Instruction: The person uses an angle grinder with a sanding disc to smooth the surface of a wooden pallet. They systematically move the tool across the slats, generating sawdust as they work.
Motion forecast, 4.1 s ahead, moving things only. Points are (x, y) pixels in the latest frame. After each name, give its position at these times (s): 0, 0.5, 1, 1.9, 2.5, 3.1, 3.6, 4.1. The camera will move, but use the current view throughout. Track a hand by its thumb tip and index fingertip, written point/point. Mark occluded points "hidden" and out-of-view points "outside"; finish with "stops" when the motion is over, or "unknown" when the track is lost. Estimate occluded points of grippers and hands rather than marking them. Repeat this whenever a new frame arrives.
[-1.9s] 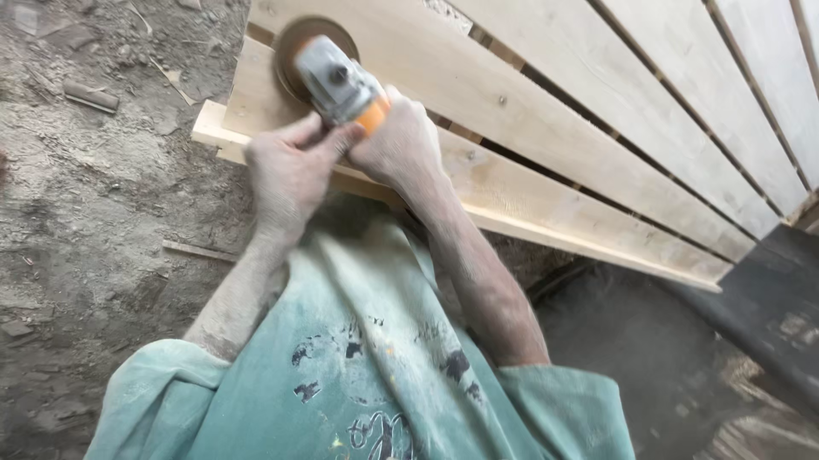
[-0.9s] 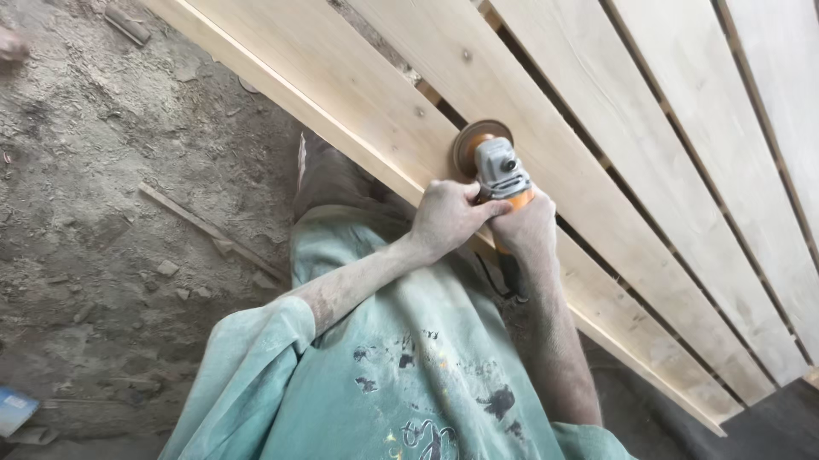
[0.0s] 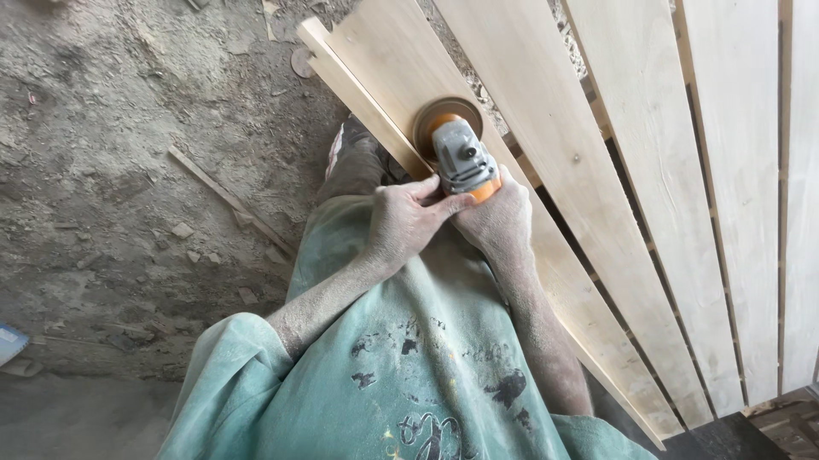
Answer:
orange and silver angle grinder: (463, 160) (397, 79) (516, 236) (514, 228) (488, 192) (589, 304) (559, 252) (569, 275)
left hand: (467, 202)/(460, 184) (401, 124)/(397, 104) (523, 271)/(514, 248) (521, 264)/(510, 247) (487, 231)/(480, 215) (588, 333)/(580, 323) (555, 285)/(549, 266) (565, 307)/(557, 290)
right hand: (448, 189)/(475, 170) (392, 127)/(425, 111) (504, 261)/(523, 248) (498, 251)/(522, 240) (474, 221)/(502, 210) (575, 320)/(585, 302) (540, 274)/(555, 264) (545, 300)/(564, 288)

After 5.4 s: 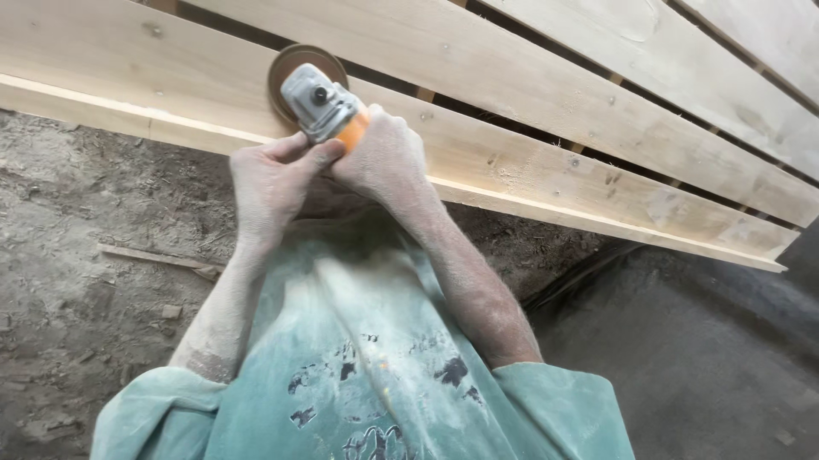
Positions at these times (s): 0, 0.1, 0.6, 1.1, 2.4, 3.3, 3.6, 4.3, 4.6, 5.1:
orange and silver angle grinder: (324, 109) (332, 107) (540, 167) (518, 171) (273, 110) (468, 151) (580, 164) (480, 143) (536, 155) (634, 189)
left hand: (338, 148)/(328, 126) (346, 147)/(335, 127) (553, 198)/(539, 199) (535, 200)/(522, 192) (293, 149)/(288, 139) (490, 183)/(471, 169) (595, 194)/(578, 195) (491, 184)/(477, 167) (544, 189)/(531, 178) (649, 215)/(633, 209)
right hand: (339, 150)/(366, 133) (344, 153)/(370, 133) (529, 195)/(538, 186) (515, 198)/(522, 177) (293, 149)/(311, 120) (473, 180)/(477, 145) (574, 189)/(578, 174) (480, 179)/(498, 162) (529, 190)/(541, 173) (629, 210)/(635, 199)

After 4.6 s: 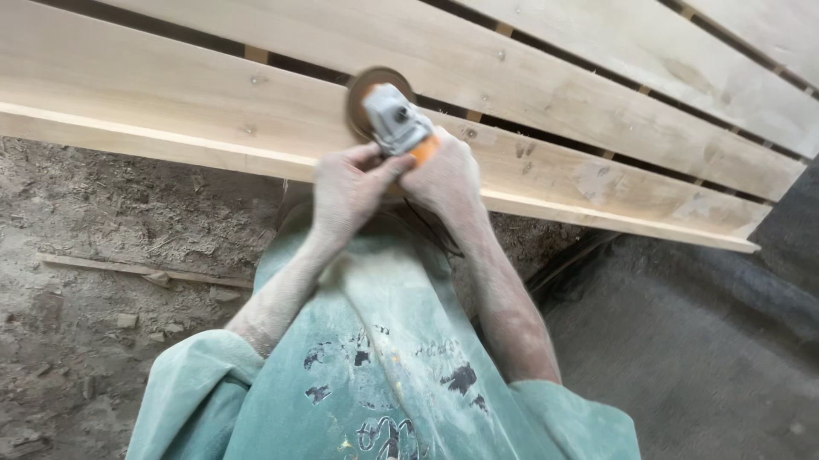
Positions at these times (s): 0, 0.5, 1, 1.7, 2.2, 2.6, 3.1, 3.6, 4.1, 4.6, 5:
orange and silver angle grinder: (398, 125) (534, 161) (582, 172) (488, 175) (443, 164) (412, 159) (346, 145) (350, 144) (502, 174) (583, 174) (484, 148)
left hand: (404, 164)/(394, 153) (550, 190)/(535, 185) (594, 198)/(573, 200) (507, 205)/(496, 190) (460, 197)/(449, 182) (426, 194)/(417, 176) (365, 182)/(355, 165) (370, 181)/(361, 170) (524, 210)/(513, 200) (597, 203)/(581, 201) (498, 185)/(485, 170)
right hand: (401, 168)/(417, 148) (535, 187)/(543, 174) (573, 196)/(577, 180) (496, 199)/(505, 178) (453, 197)/(467, 170) (425, 193)/(434, 159) (359, 183)/(375, 149) (360, 181)/(379, 151) (515, 201)/(523, 181) (579, 201)/(581, 183) (488, 184)/(506, 161)

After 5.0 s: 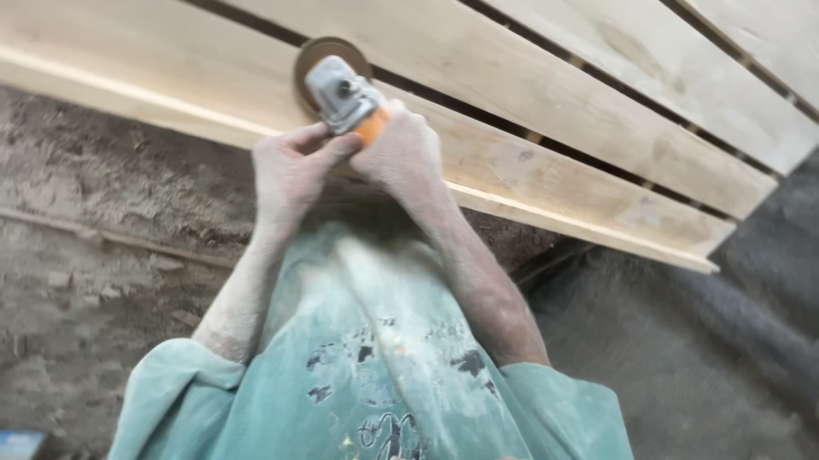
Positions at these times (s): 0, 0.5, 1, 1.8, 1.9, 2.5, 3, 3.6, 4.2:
orange and silver angle grinder: (346, 100) (498, 149) (590, 187) (457, 133) (482, 140) (660, 215) (609, 212) (512, 174) (516, 167)
left hand: (356, 148)/(347, 129) (507, 182)/(496, 174) (600, 216)/(574, 223) (469, 174)/(456, 154) (493, 183)/(482, 166) (678, 242)/(651, 238) (628, 240)/(613, 225) (529, 207)/(517, 194) (528, 203)/(521, 194)
right hand: (355, 148)/(382, 123) (494, 180)/(507, 164) (574, 213)/(584, 201) (461, 175)/(482, 156) (485, 180)/(501, 159) (651, 235)/(652, 226) (604, 232)/(612, 217) (515, 202)/(521, 186) (518, 198)/(522, 185)

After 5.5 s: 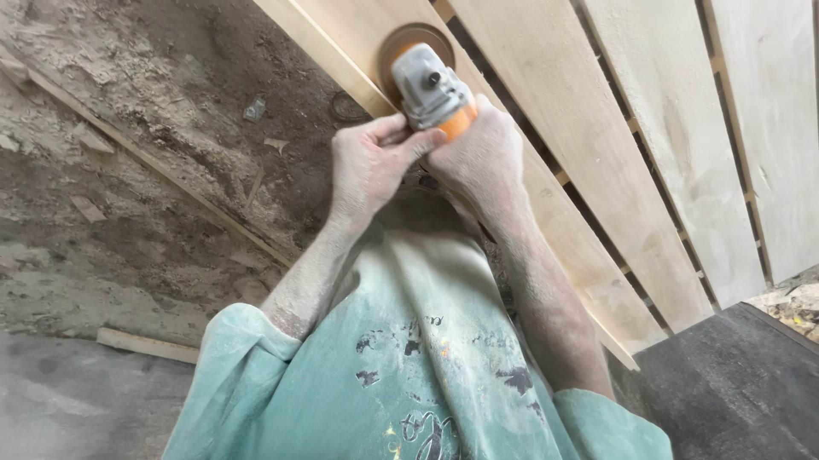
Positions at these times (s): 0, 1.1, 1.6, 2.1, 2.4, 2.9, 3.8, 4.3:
orange and silver angle grinder: (433, 91) (645, 293) (603, 272) (618, 280) (649, 318) (686, 348) (674, 339) (658, 337)
left hand: (431, 137)/(421, 118) (654, 322)/(628, 311) (596, 303)/(586, 285) (614, 309)/(604, 289) (655, 348)/(645, 333) (690, 375)/(677, 361) (677, 366)/(665, 347) (664, 365)/(655, 348)
right hand: (435, 137)/(456, 126) (630, 304)/(632, 295) (588, 291)/(599, 279) (601, 302)/(616, 289) (626, 333)/(636, 325) (661, 354)/(666, 350) (656, 351)/(660, 341) (643, 350)/(650, 340)

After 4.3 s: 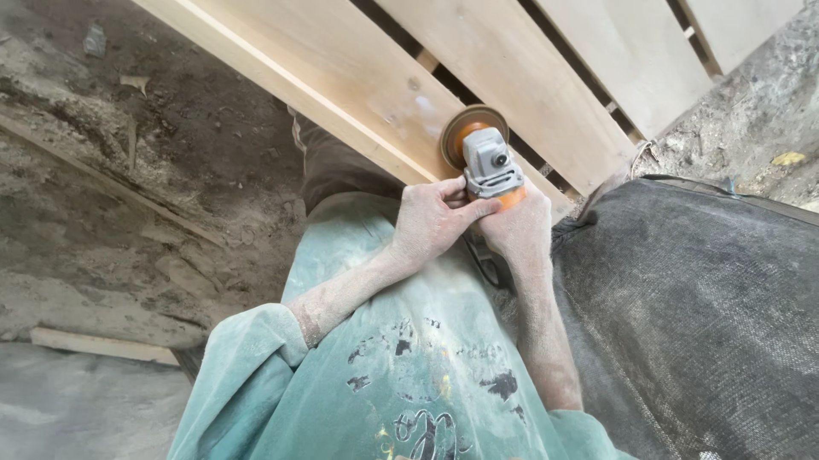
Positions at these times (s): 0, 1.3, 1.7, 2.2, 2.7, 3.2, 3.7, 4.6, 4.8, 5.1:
orange and silver angle grinder: (490, 167) (395, 122) (371, 102) (405, 131) (401, 124) (254, 2) (256, 1) (714, 279) (645, 271) (590, 263)
left hand: (494, 205)/(486, 186) (394, 168)/(394, 146) (372, 147)/(370, 124) (404, 172)/(406, 151) (401, 162)/(405, 142) (248, 46)/(258, 30) (240, 61)/(236, 29) (404, 283)/(394, 269) (453, 305)/(432, 297) (525, 343)/(511, 335)
right hand: (477, 199)/(491, 184) (396, 163)/(417, 143) (375, 142)/(396, 117) (411, 170)/(433, 148) (403, 166)/(430, 145) (256, 56)/(294, 28) (237, 57)/(287, 42) (683, 289)/(685, 266) (614, 291)/(627, 270) (570, 291)/(585, 276)

